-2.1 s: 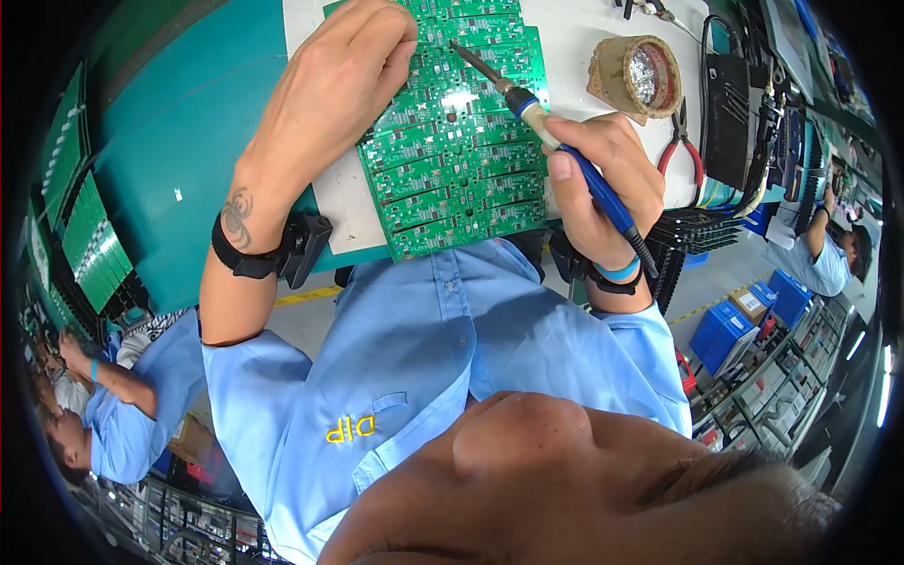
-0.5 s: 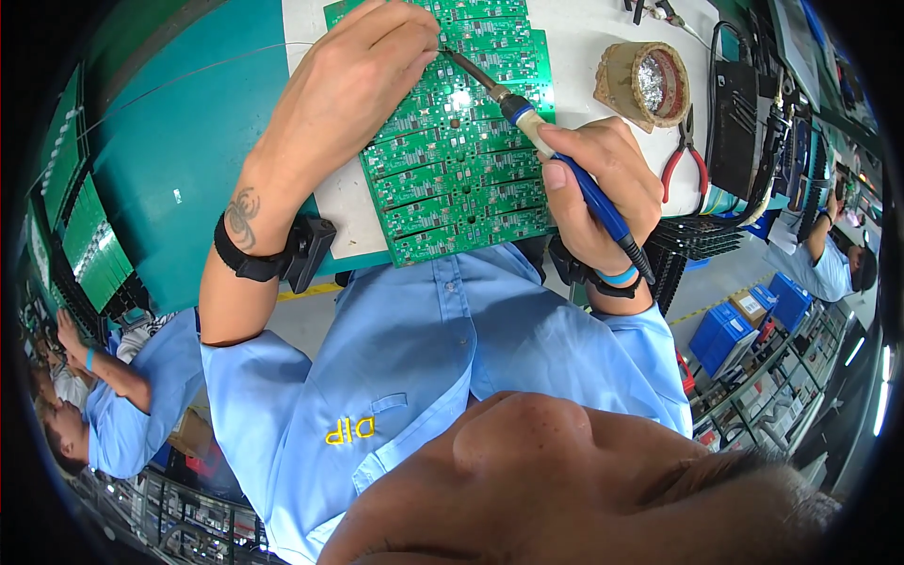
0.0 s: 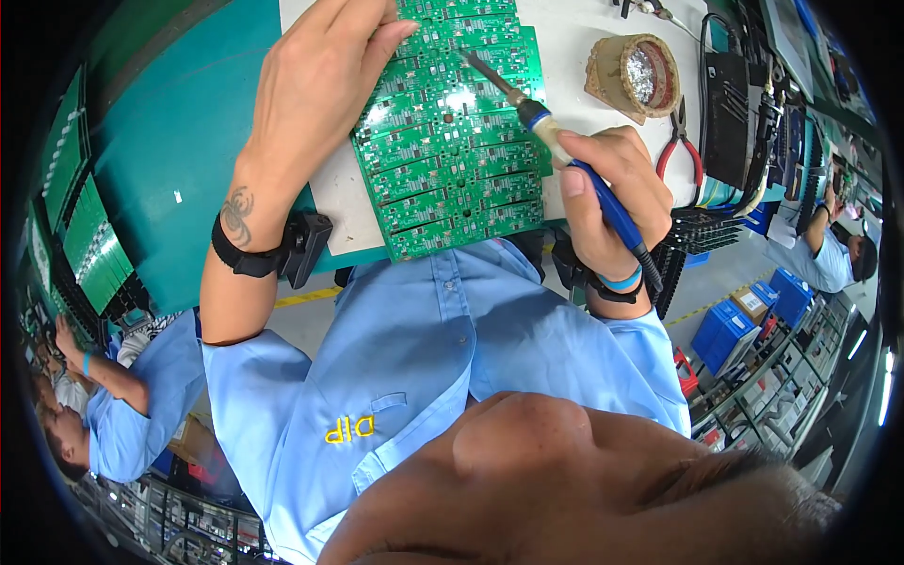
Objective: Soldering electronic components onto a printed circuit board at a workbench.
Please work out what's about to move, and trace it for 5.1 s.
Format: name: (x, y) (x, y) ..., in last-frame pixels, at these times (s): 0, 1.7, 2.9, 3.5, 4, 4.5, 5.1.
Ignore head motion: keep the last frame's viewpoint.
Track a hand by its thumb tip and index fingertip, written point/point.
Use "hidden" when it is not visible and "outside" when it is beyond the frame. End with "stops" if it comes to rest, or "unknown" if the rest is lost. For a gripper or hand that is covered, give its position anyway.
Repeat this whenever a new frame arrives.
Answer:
blue-handled soldering iron: (564, 147) (534, 121) (540, 123) (676, 175) (592, 120) (550, 102) (543, 103)
thin solder wire: hidden (250, 51) hidden hidden (240, 36) (241, 38) (249, 36)
left hand: (428, 25)/(398, 13) (402, 44)/(405, 31) (417, 29)/(397, 34) (379, 10)/(368, 5) (376, 18)/(375, 6) (379, 31)/(382, 22) (387, 35)/(391, 25)
right hand: (562, 168)/(568, 137) (532, 141)/(530, 102) (546, 138)/(539, 98) (668, 201)/(680, 169) (599, 136)/(598, 102) (554, 117)/(553, 89) (550, 121)/(546, 94)

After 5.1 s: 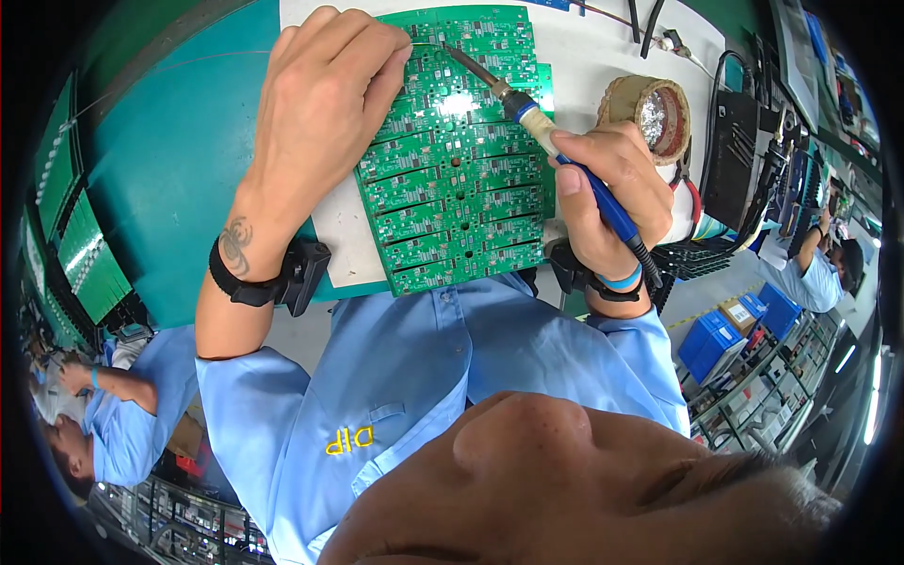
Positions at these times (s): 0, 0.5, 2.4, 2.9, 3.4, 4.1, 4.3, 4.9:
blue-handled soldering iron: (554, 144) (553, 144) (557, 149) (554, 147) (614, 187) (598, 154) (567, 133) (549, 126)
right hand: (559, 163)/(558, 135) (556, 161)/(557, 137) (559, 164)/(562, 136) (557, 162)/(560, 135) (615, 214)/(624, 185) (613, 182)/(609, 136) (578, 154)/(571, 120) (552, 148)/(549, 120)

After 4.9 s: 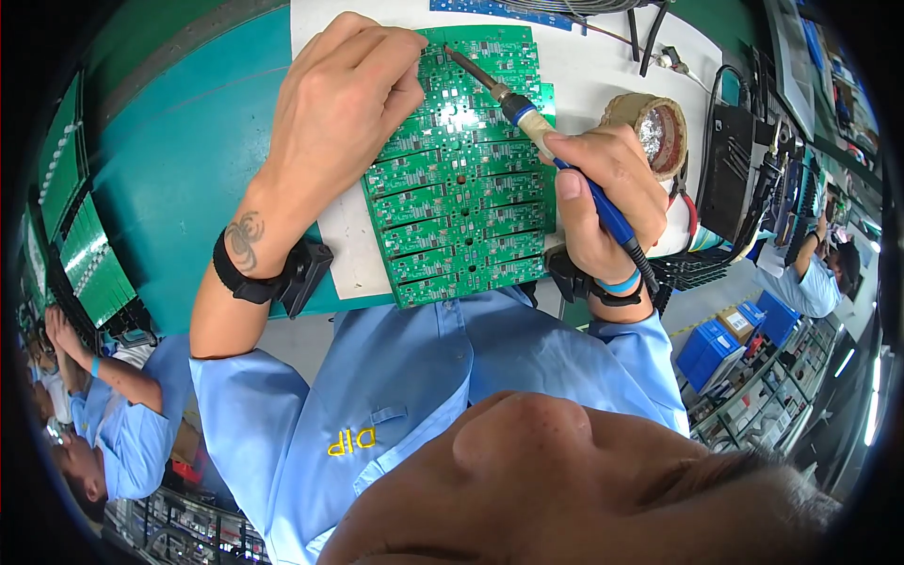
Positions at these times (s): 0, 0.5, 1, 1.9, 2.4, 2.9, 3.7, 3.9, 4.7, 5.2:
blue-handled soldering iron: (551, 147) (545, 146) (543, 146) (543, 148) (553, 149) (546, 147) (674, 235) (660, 227) (674, 150) (674, 150)
green circuit board panel with white connectors: (459, 165) (459, 165) (459, 165) (459, 165) (459, 165) (459, 165) (459, 165) (458, 160) (472, 160) (498, 185)
thin solder wire: (257, 71) (256, 76) (257, 69) (257, 65) (255, 65) (247, 95) (237, 144) (237, 144) (237, 144) hidden
left hand: (399, 70)/(405, 64) (402, 69)/(405, 62) (409, 65)/(420, 52) (412, 66)/(426, 49) (413, 66)/(427, 49) unknown
right hand: (554, 168)/(551, 141) (551, 168)/(545, 140) (549, 168)/(547, 139) (551, 173)/(547, 145) (558, 172)/(556, 140) (553, 168)/(549, 140) (650, 249)/(665, 221) (648, 239)/(661, 218) (633, 222)/(608, 179) (552, 303)/(571, 297)

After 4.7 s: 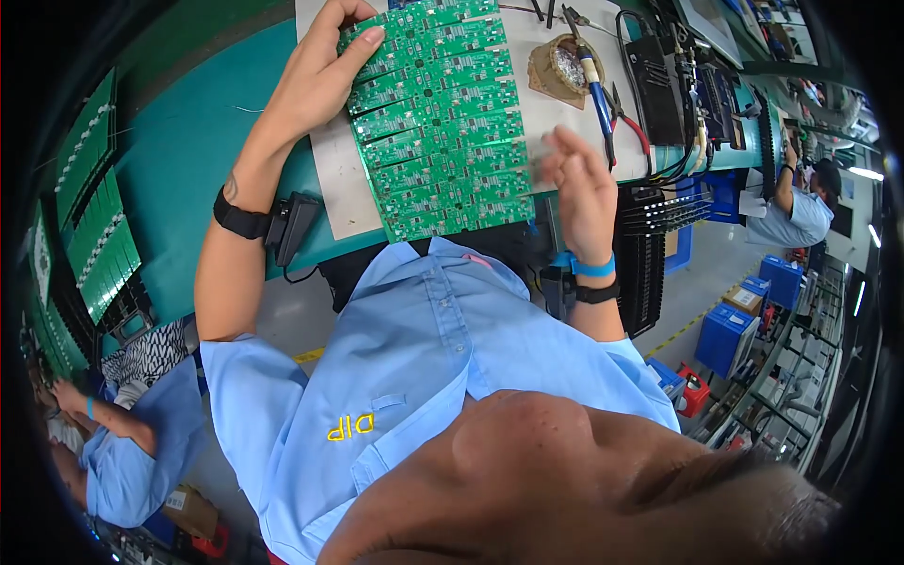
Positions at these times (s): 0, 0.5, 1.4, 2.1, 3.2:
green circuit board panel with white connectors: (434, 120) (453, 111) (379, 113) (383, 116) (427, 133)
left hand: (370, 36)/(367, 23) (319, 4)/(340, 1) (279, 17)/(290, 7) (286, 18)/outside (266, 20)/outside
right hand: (586, 154)/(557, 132) (531, 228)/(543, 206) (505, 239)/(511, 220) (505, 243)/(513, 226) (536, 212)/(531, 198)

